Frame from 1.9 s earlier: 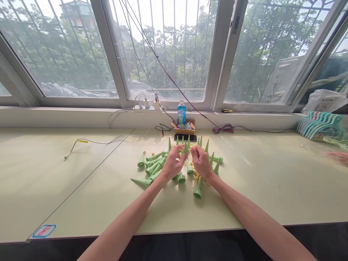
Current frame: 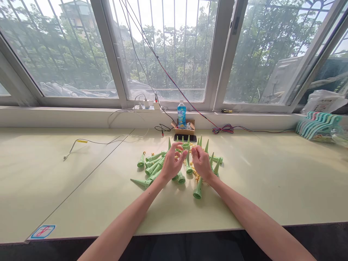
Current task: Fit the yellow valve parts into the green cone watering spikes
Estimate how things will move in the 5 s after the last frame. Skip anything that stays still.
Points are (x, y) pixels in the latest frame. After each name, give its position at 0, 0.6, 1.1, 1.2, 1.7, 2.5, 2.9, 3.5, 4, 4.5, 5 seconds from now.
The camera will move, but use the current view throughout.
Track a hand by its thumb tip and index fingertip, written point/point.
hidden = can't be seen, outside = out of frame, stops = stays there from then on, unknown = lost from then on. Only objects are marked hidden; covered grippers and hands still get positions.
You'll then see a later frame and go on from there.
left hand: (188, 151)/(184, 145) (179, 145)/(186, 148) (182, 147)/(186, 149) (183, 147)/(185, 149) (189, 154)/(186, 146) (180, 148)/(179, 147) (181, 147)/(182, 152) (187, 151)/(185, 151) (189, 154)/(185, 148) (185, 149)/(183, 147) (180, 145)/(183, 152)

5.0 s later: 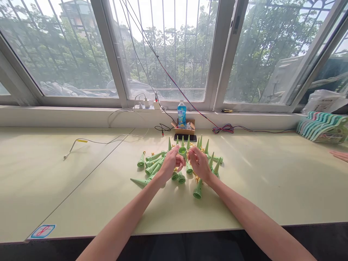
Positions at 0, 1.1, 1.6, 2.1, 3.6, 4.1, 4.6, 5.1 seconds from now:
left hand: (181, 145)/(184, 152) (185, 149)/(184, 148) (188, 154)/(183, 145) (188, 156)/(184, 143) (189, 154)/(185, 149) (190, 156)/(185, 146) (191, 155)/(185, 145) (181, 145)/(185, 148)

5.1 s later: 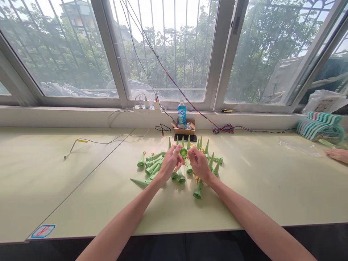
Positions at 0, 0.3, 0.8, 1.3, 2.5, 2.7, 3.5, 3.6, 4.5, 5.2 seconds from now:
left hand: (181, 145)/(185, 148) (184, 147)/(185, 149) (188, 151)/(186, 148) (190, 155)/(186, 147) (184, 148)/(185, 148) (186, 149)/(185, 149) (190, 156)/(186, 147) stops

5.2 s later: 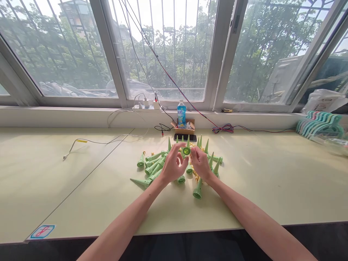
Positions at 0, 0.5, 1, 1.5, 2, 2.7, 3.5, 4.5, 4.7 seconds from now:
left hand: (189, 158)/(188, 146) (183, 147)/(184, 147) (187, 151)/(184, 148) (190, 157)/(185, 143) (189, 157)/(190, 144) (184, 147)/(183, 147) (190, 154)/(186, 147) (191, 158)/(189, 146) (190, 157)/(189, 146)

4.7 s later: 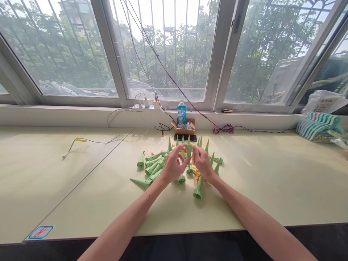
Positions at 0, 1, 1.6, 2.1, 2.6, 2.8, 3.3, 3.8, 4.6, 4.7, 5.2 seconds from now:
left hand: (190, 157)/(189, 146) (180, 146)/(181, 145) (186, 149)/(185, 148) (189, 155)/(187, 147) (188, 156)/(189, 145) (187, 152)/(183, 142) (185, 148)/(186, 149) (187, 151)/(186, 149) (191, 157)/(188, 148) (191, 157)/(188, 148) (190, 158)/(191, 150)

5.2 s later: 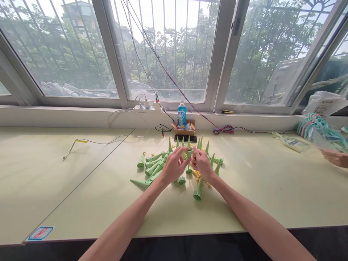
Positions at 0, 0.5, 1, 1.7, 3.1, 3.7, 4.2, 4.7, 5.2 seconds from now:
green cone watering spike: (189, 154) (188, 153) (187, 155) (186, 156) (186, 157) (185, 159) (184, 159) (181, 157) (181, 155)
left hand: (191, 159)/(191, 152) (189, 154)/(190, 149) (189, 154)/(188, 148) (187, 152)/(183, 152) (190, 153)/(186, 152) (187, 155)/(185, 154) stops
right hand: (193, 146)/(196, 158) (193, 146)/(195, 159) (192, 147)/(195, 159) (189, 151)/(194, 161) (190, 149)/(194, 159) (189, 150)/(194, 162) (188, 150)/(194, 161) (187, 151)/(193, 163) (187, 151)/(193, 165)

